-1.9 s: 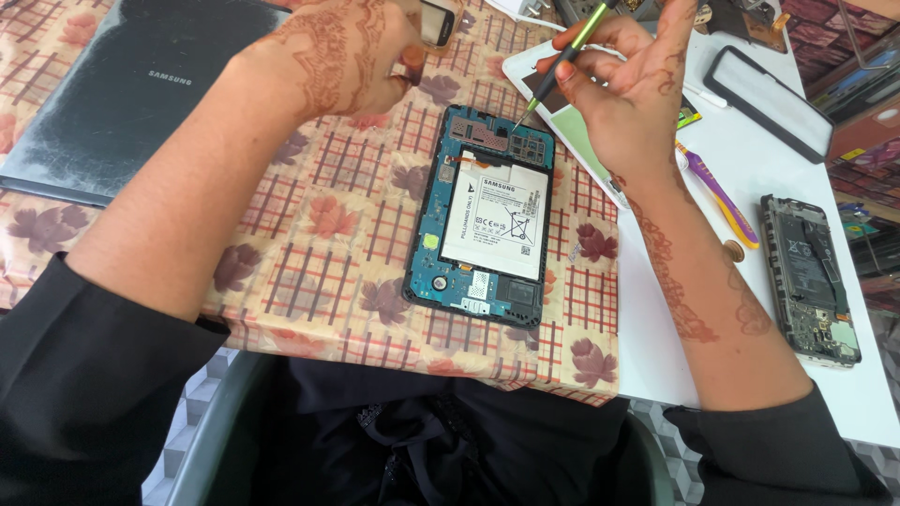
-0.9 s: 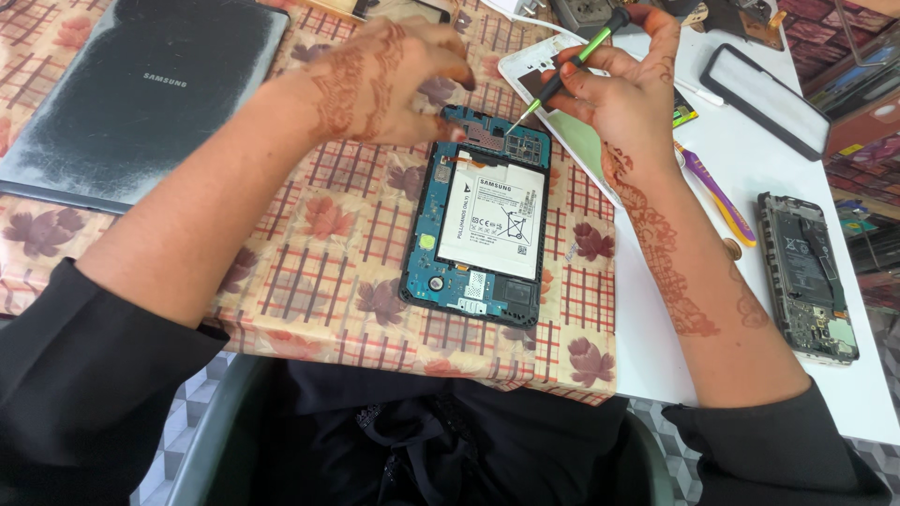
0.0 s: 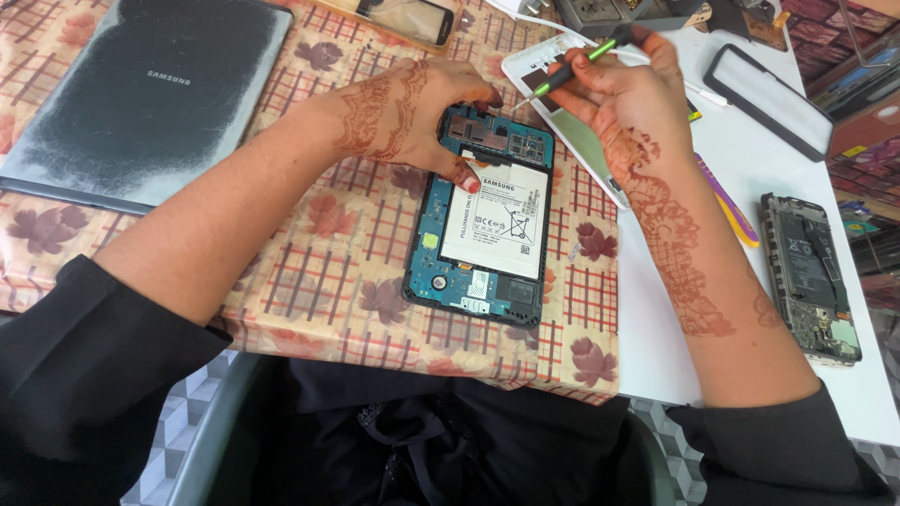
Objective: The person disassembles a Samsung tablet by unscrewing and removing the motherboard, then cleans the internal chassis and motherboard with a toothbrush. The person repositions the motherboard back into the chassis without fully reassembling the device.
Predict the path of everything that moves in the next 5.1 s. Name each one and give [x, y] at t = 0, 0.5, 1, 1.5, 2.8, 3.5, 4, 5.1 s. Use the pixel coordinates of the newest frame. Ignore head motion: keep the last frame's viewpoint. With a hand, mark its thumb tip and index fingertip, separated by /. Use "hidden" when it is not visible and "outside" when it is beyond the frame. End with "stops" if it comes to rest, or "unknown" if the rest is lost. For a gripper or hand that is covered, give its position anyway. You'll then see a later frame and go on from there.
green and black screwdriver: [570, 72] [594, 63] [591, 75] [566, 78] [571, 98] [561, 118] stops
left hand: [466, 192]/[484, 104] [468, 190]/[479, 103] [470, 191]/[482, 102] [468, 189]/[488, 95] [478, 151]/[483, 77] [457, 113]/[476, 72] [458, 108]/[475, 67] [449, 101]/[465, 60]
right hand: [590, 64]/[621, 27] [606, 70]/outside [603, 75]/[649, 26] [576, 79]/[617, 49] [577, 120]/[579, 86] [498, 156]/[503, 126] [471, 169]/[467, 152] [482, 177]/[473, 156]

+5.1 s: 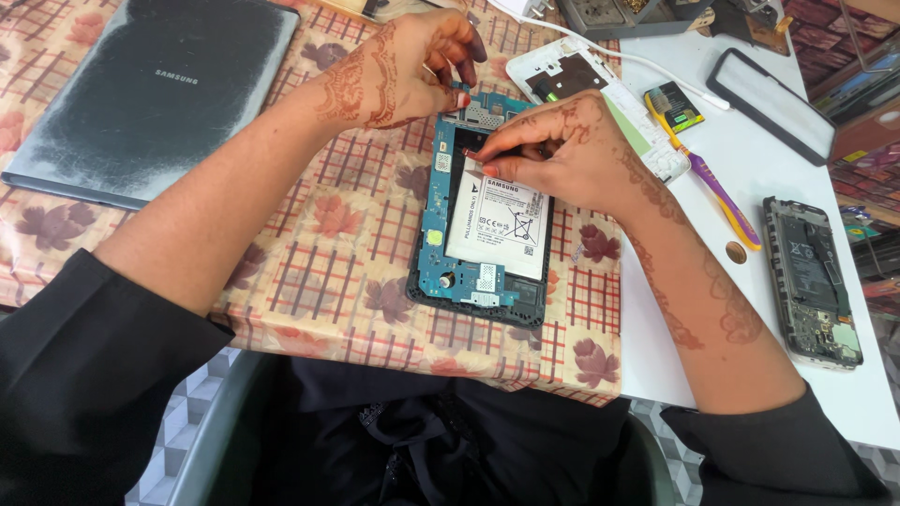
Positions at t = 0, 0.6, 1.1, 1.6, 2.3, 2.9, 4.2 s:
blue motherboard: [439, 198] [439, 199] [438, 200] [440, 204] [440, 204] [443, 198] [320, 166]
left hand: [459, 101]/[476, 60] [458, 104]/[477, 64] [457, 104]/[475, 63] [457, 111]/[477, 65] [459, 112]/[480, 64] [480, 110]/[487, 57] [431, 122]/[433, 86]
right hand: [492, 177]/[483, 157] [487, 170]/[480, 140] [500, 157]/[490, 124] [484, 168]/[483, 150] [524, 108]/[528, 60] [549, 100]/[545, 82] [507, 117]/[495, 101]

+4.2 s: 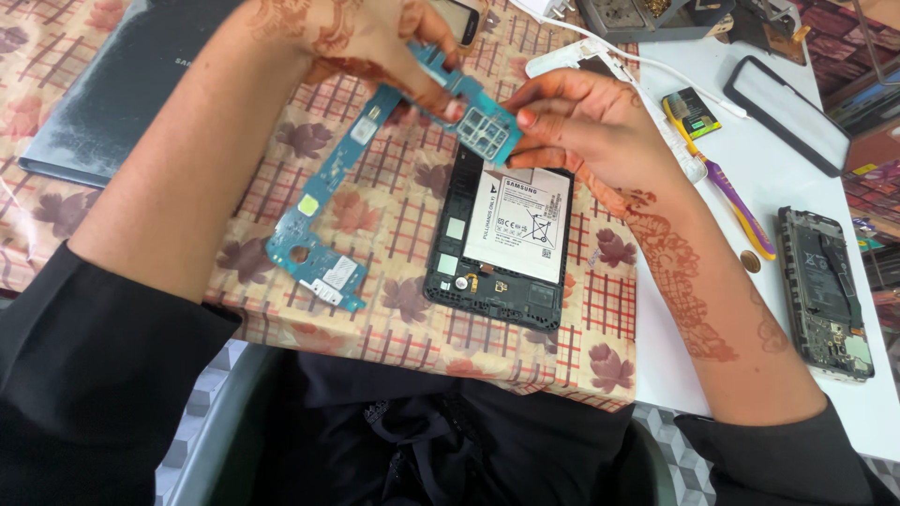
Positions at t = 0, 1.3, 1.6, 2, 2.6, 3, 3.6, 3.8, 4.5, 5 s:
blue motherboard: [337, 163] [275, 183] [274, 183] [272, 286] stops
left hand: [446, 120]/[449, 84] [362, 144]/[376, 90] [387, 155]/[407, 87] [454, 194]/[504, 114] [443, 213]/[500, 117] [445, 214]/[501, 117] [445, 204]/[512, 111] [441, 202]/[512, 114] [444, 216]/[506, 109] [458, 193]/[489, 123]
right hand: [524, 116]/[512, 100] [508, 294]/[467, 245] [505, 305]/[459, 245] [498, 307]/[467, 251] [502, 265]/[499, 233] [499, 271]/[511, 230] [495, 272]/[470, 228] [497, 263]/[473, 240] [530, 220]/[527, 189] [719, 195]/[728, 138]

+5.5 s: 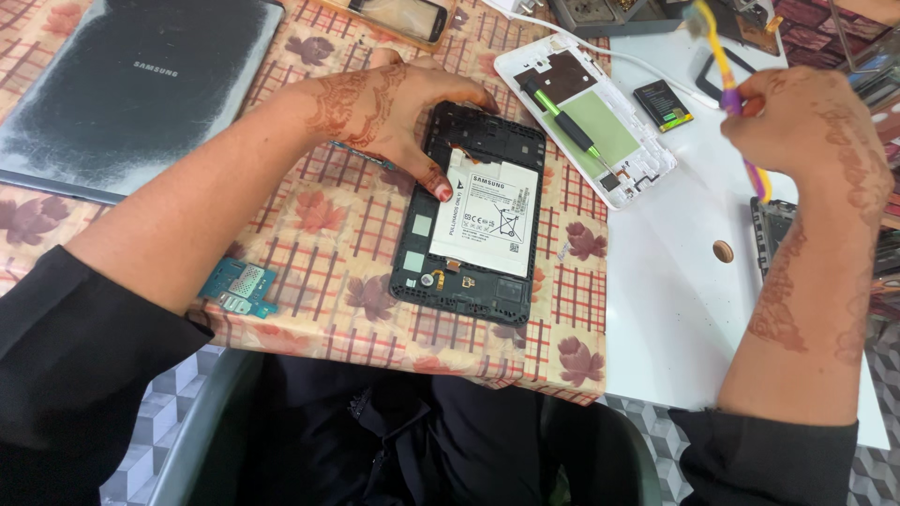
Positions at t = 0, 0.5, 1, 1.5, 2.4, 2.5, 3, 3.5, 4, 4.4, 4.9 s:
yellow and purple toothbrush: [731, 98] [634, 118] [631, 136] [629, 140] [647, 149] [639, 157] [537, 141] [525, 137] [526, 128] [525, 119] [538, 113]
left hand: [433, 201]/[477, 112] [435, 200]/[480, 110] [442, 198]/[480, 91] [439, 194]/[465, 95] [438, 195]/[461, 97] [441, 196]/[470, 93] [437, 197]/[468, 89] [442, 199]/[463, 82] [439, 200]/[458, 76] stops
right hand: [726, 123]/[744, 97] [637, 144]/[638, 110] [629, 149]/[641, 134] [632, 154]/[633, 136] [660, 159]/[659, 145] [652, 167]/[649, 152] [545, 151]/[542, 134] [533, 152]/[529, 131] [532, 138]/[526, 117] [533, 126]/[527, 106] [547, 124]/[545, 107]

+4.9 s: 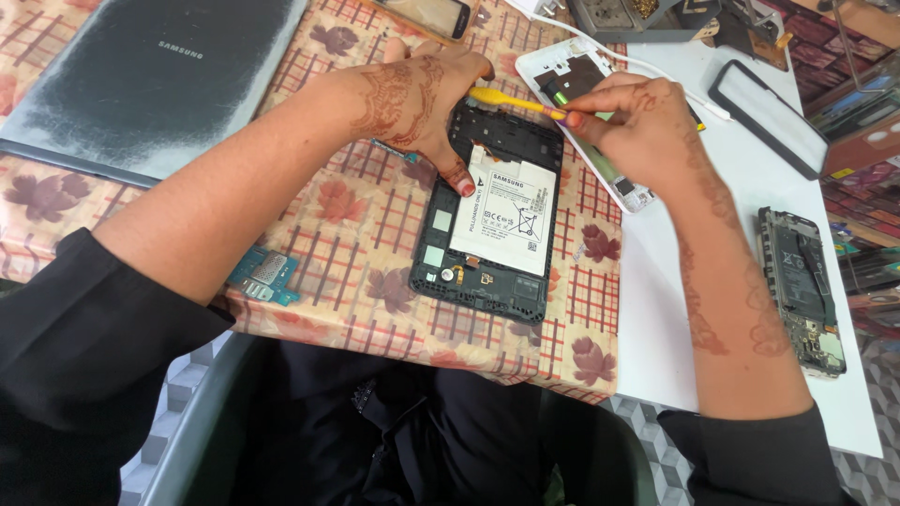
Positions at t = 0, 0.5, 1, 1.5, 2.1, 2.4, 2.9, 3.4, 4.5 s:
blue motherboard: [263, 274] [263, 274] [263, 274] [257, 166] [253, 165] [283, 175] [301, 229] [353, 236] [419, 242]
black tablet chassis with white battery: [491, 211] [493, 213] [494, 213] [491, 210] [492, 191] [500, 140] [507, 92] [530, 92] [530, 92]
yellow and purple toothbrush: [567, 115] [599, 127] [568, 147] [590, 126] [471, 183] [508, 143] [532, 150] [688, 119] [595, 181]
left hand: [460, 195]/[478, 74] [461, 197]/[483, 82] [462, 196]/[485, 86] [370, 162]/[391, 74] [373, 137]/[384, 85] [382, 113]/[386, 68] [415, 179]/[423, 135] [467, 209]/[478, 171] [461, 192]/[475, 148]
right hand: [568, 127]/[568, 110] [606, 136]/[598, 117] [573, 156]/[566, 144] [591, 139]/[585, 115] [481, 301]/[448, 142] [500, 232]/[505, 90] [497, 167]/[546, 50] [631, 139]/[650, 100] [601, 191]/[593, 172]

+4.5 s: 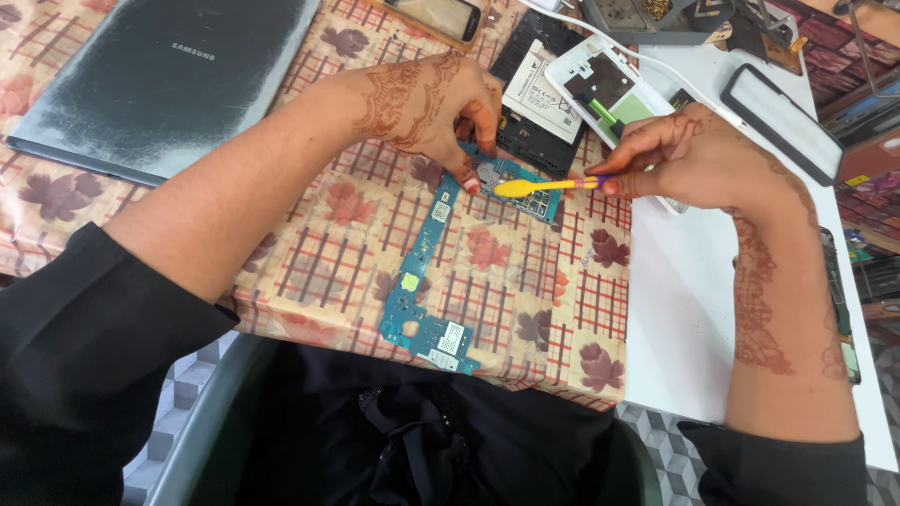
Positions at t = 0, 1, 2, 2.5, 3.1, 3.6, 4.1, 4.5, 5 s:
yellow and purple toothbrush: [602, 181] [626, 176] [638, 185] [644, 173] [596, 168] [617, 174] [541, 155] [593, 154] [556, 173]
left hand: [467, 192]/[481, 149] [470, 196]/[483, 156] [468, 196]/[481, 151] [471, 193]/[482, 151] [458, 191]/[488, 139] [457, 191]/[502, 119] [450, 188]/[493, 110] [460, 193]/[488, 119] [438, 211]/[492, 140]
right hand: [608, 192]/[600, 173] [639, 185]/[627, 166] [647, 192]/[639, 177] [660, 183]/[653, 169] [611, 180]/[606, 163] [627, 184]/[620, 173] [544, 166]/[541, 151] [604, 165]/[601, 150] [566, 185]/[556, 173]

